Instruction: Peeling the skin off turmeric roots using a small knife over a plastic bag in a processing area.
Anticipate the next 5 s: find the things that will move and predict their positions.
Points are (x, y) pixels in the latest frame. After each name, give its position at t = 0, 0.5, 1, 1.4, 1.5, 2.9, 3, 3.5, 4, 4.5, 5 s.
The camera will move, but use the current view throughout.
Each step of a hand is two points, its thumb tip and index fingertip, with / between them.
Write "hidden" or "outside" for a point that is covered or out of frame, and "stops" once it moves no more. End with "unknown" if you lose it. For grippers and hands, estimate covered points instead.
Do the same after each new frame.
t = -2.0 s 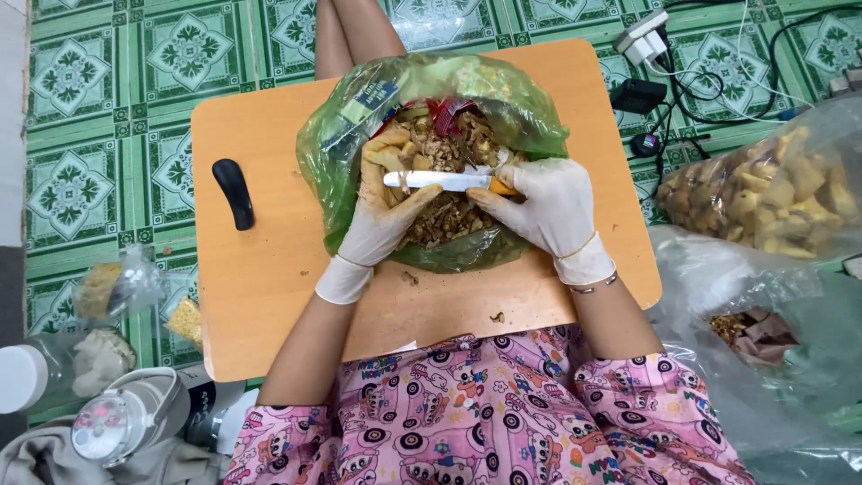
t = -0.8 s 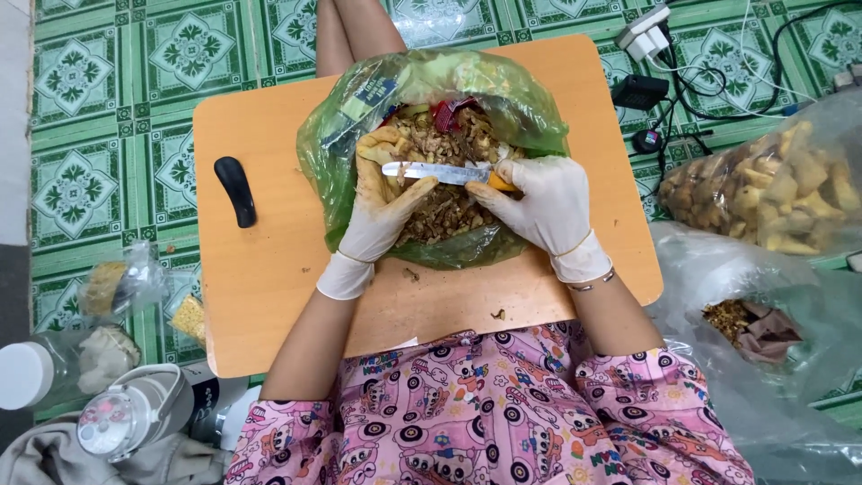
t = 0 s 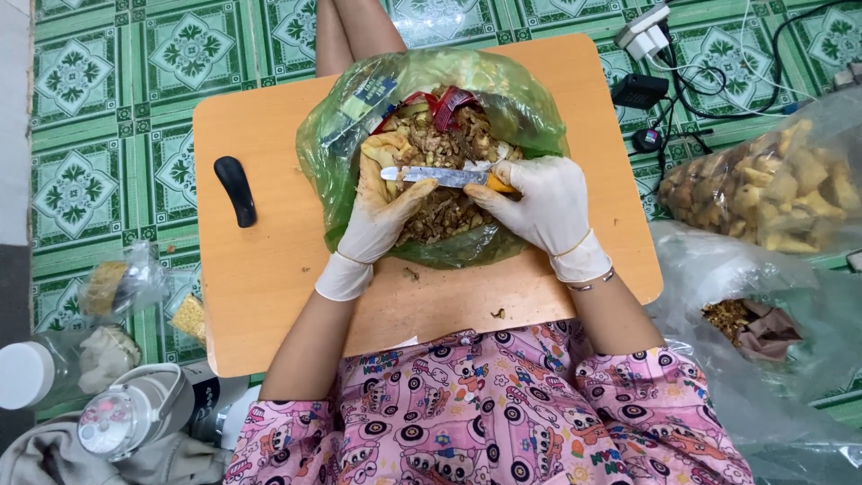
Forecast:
small knife with orange handle: (453, 176) (446, 170) (442, 166) (441, 164) (443, 164) (446, 172) (447, 170) (445, 171) (447, 165) stops
left hand: (429, 188)/(402, 142) (435, 177)/(392, 151) (430, 170)/(396, 140) (341, 141)/(388, 118) (342, 139)/(386, 115) (377, 147)/(396, 120) (380, 146)/(398, 119) (375, 146)/(404, 121) (364, 145)/(390, 119) (369, 144)/(394, 119) (370, 148)/(390, 112)
right hand: (470, 187)/(516, 198) (465, 183)/(503, 195) (463, 183)/(495, 191) (467, 184)/(496, 190) (465, 184)/(497, 191) (470, 191)/(498, 197) (470, 191)/(497, 197) (472, 191)/(503, 196) stops

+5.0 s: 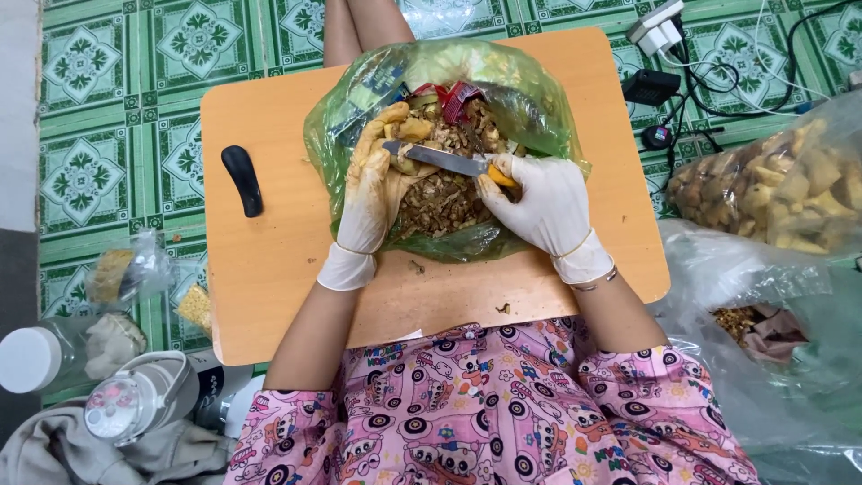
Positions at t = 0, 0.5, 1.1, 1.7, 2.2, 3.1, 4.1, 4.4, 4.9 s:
left hand: (377, 146)/(398, 110) (380, 150)/(396, 113) (378, 151)/(396, 115) (381, 150)/(398, 117) (380, 147)/(399, 121) (356, 143)/(387, 114) (377, 141)/(414, 111) (366, 135)/(405, 104) (352, 139)/(379, 118)

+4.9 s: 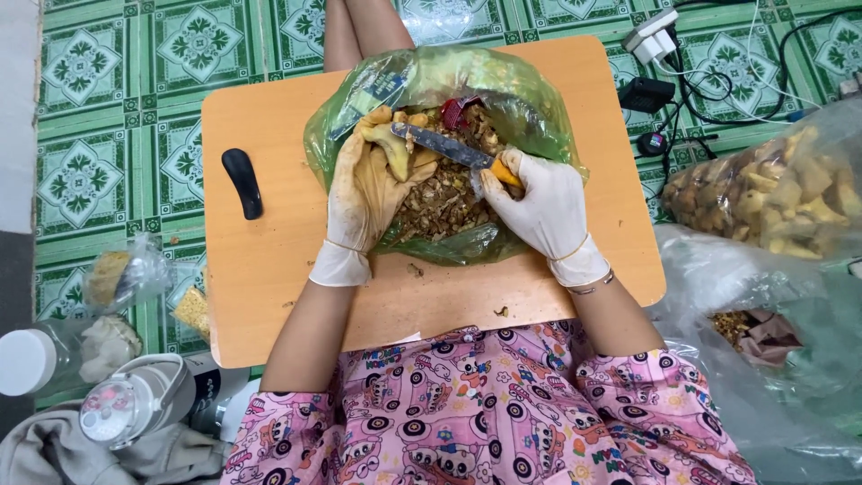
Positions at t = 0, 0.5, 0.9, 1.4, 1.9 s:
small knife with orange handle: (459, 151) (461, 152) (452, 185) (452, 187) (475, 154)
left hand: (353, 137)/(380, 116) (347, 130)/(373, 107) (366, 137)/(371, 113) (356, 142)/(376, 145) (384, 150)/(380, 107)
right hand: (483, 178)/(507, 181) (487, 177)/(508, 183) (473, 195)/(511, 198) (470, 198)/(505, 200) (499, 175)/(525, 191)

